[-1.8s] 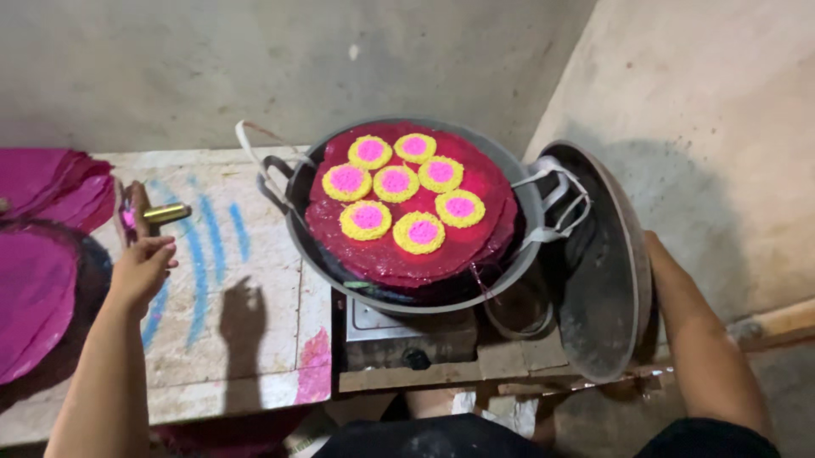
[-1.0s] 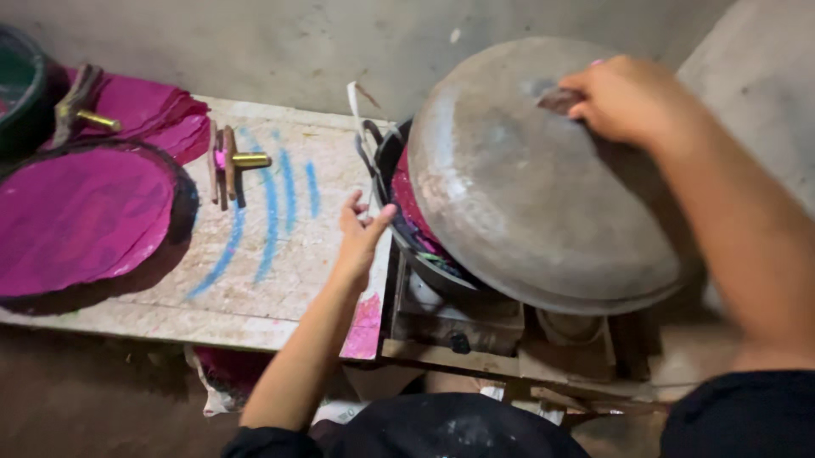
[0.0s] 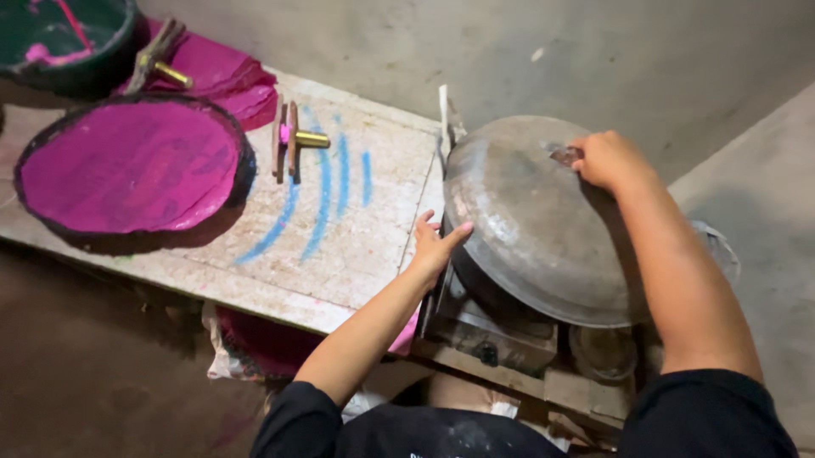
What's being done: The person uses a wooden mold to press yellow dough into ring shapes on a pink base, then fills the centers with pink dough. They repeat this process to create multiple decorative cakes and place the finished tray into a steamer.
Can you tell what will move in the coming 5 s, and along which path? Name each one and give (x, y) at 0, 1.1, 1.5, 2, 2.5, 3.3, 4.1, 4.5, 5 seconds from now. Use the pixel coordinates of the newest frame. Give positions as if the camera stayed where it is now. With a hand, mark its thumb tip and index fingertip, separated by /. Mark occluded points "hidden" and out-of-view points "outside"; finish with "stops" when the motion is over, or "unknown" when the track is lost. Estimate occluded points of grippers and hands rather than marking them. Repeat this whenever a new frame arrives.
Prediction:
large metal steamer lid: (548, 221) (412, 149) (412, 149) hidden hidden hidden hidden hidden hidden
wooden dough press with brass nozzle and pink dough: (288, 137) (288, 137) (288, 137) (288, 137) (288, 137) (281, 154) (41, 180) (11, 180) (41, 181)
round pink liner sheet: (131, 167) (51, 188) (52, 180) (7, 163) outside outside stops
left hand: (467, 230)/(427, 212) outside outside outside (25, 158)/(18, 144) outside outside outside outside
right hand: (569, 163)/(569, 140) (182, 213)/(194, 204) (183, 194)/(189, 195) (191, 208)/(208, 199) (151, 182)/(164, 173) (250, 176)/(278, 166) (27, 160)/(40, 204) outside/(22, 192) outside/(33, 176)

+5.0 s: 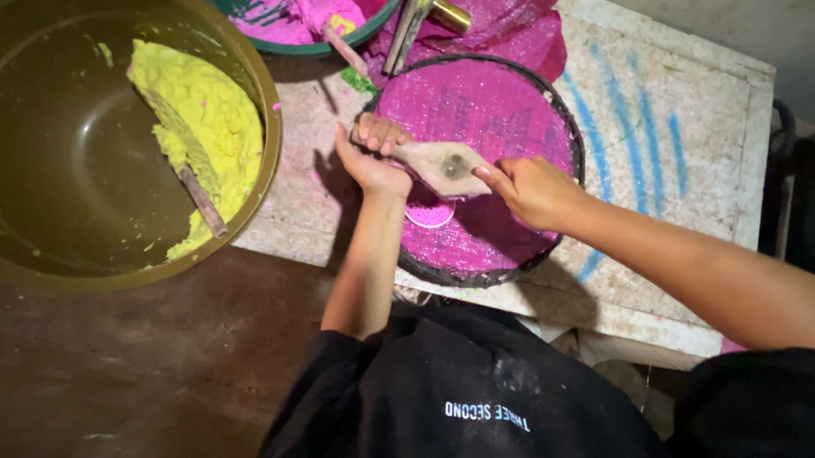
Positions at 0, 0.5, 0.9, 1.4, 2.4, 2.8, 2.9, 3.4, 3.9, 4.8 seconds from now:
wooden dough press with brass nozzle and pink dough: (446, 170) (453, 186) (577, 157) (629, 187) (630, 193) (629, 193) (628, 194) (626, 194) (576, 197) (429, 328)
white plastic ring: (430, 206) (430, 206) (437, 204) (438, 205) (435, 203) (428, 206) (428, 206) (431, 200) (427, 114) (427, 114)
left hand: (334, 124)/(362, 141) (341, 131)/(374, 143) (443, 234)/(415, 164) (448, 238)/(436, 176) (454, 218)/(460, 189) (440, 216)/(428, 159) (440, 233)/(423, 163) (441, 234)/(432, 175) (514, 222)/(526, 148) (404, 326)/(410, 316)
right hand: (478, 172)/(500, 192) (490, 181)/(499, 205) (616, 197)/(579, 224) (650, 247)/(594, 254) (644, 249)/(588, 254) (643, 250)/(588, 253) (643, 250)/(588, 255) (640, 252)/(584, 255) (585, 267)/(574, 259) (626, 352)/(607, 308)

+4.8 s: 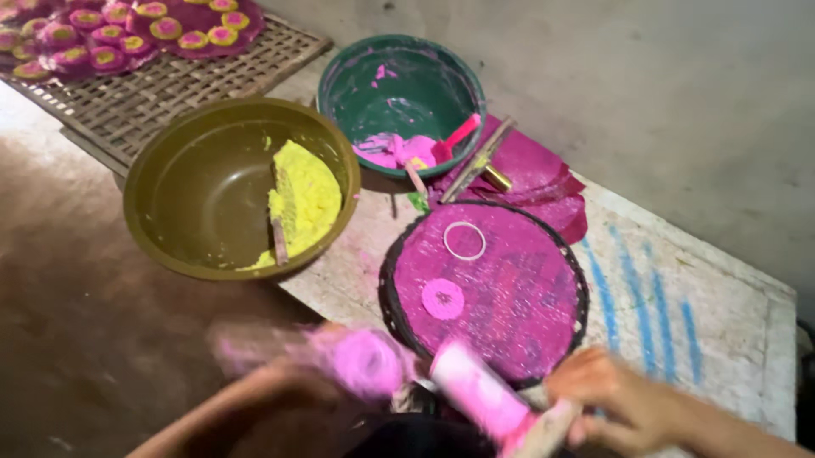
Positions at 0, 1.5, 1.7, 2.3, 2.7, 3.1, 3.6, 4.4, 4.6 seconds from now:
wooden dough press with brass nozzle and pink dough: (414, 375) (341, 115) (342, 112) (354, 137) (352, 170) (351, 174) (357, 182) (332, 158) (340, 148)
wooden spatula coated in pink dough: (413, 173) (401, 171) (396, 171) (402, 158) (363, 184) (364, 192) (369, 187) (370, 189) (361, 138)
left hand: (395, 377)/(401, 375) (355, 119)/(344, 98) (355, 116)/(347, 97) (364, 146)/(370, 128) (350, 184)/(366, 165) (361, 173)/(370, 159) (365, 185)/(371, 165) (344, 163)/(348, 156) (342, 139)/(334, 123)
right hand: (565, 432)/(563, 404) (397, 175)/(398, 180) (388, 177)/(386, 176) (433, 153)/(429, 152) (388, 192)/(377, 166) (377, 204)/(377, 193) (370, 205)/(371, 193) (403, 212)/(402, 198) (380, 187)/(373, 151)

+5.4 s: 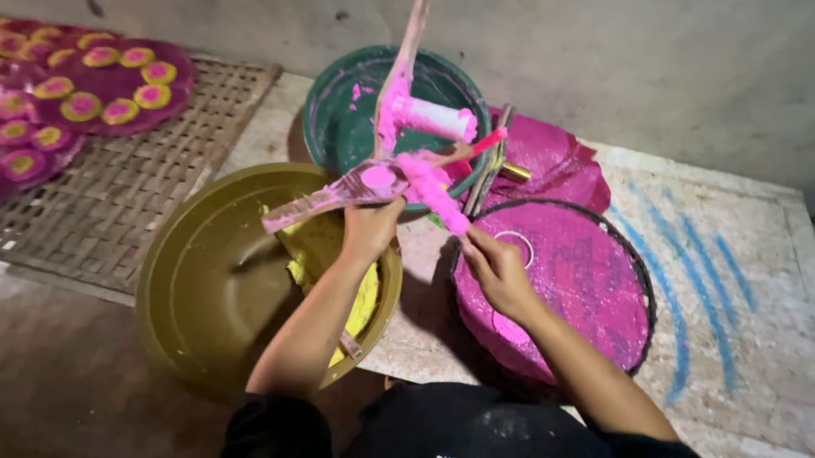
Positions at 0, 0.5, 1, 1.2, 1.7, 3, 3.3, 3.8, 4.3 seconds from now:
wooden dough press with brass nozzle and pink dough: (382, 163) (391, 180) (540, 342) (589, 405) (641, 333) (707, 346) (583, 356) (576, 301) (564, 303)
white plastic ring: (512, 249) (512, 249) (512, 249) (512, 249) (531, 260) (535, 315) stops
wooden spatula coated in pink dough: (437, 200) (455, 189) stops
left hand: (395, 187)/(394, 175) (396, 222)/(404, 222) (523, 350)/(524, 323) (563, 405)/(562, 366) (540, 302)/(540, 264) (531, 343)/(532, 316) (498, 263)/(557, 258) (491, 236)/(506, 232) (483, 242)/(498, 245)
right hand: (461, 251)/(453, 236) (484, 185)/(487, 139) (622, 389)/(677, 347) (637, 446)/(678, 446) (670, 445)/(626, 385) (713, 423)/(674, 376) (651, 380)/(591, 421) (632, 318)/(613, 354) (615, 321)/(618, 374)

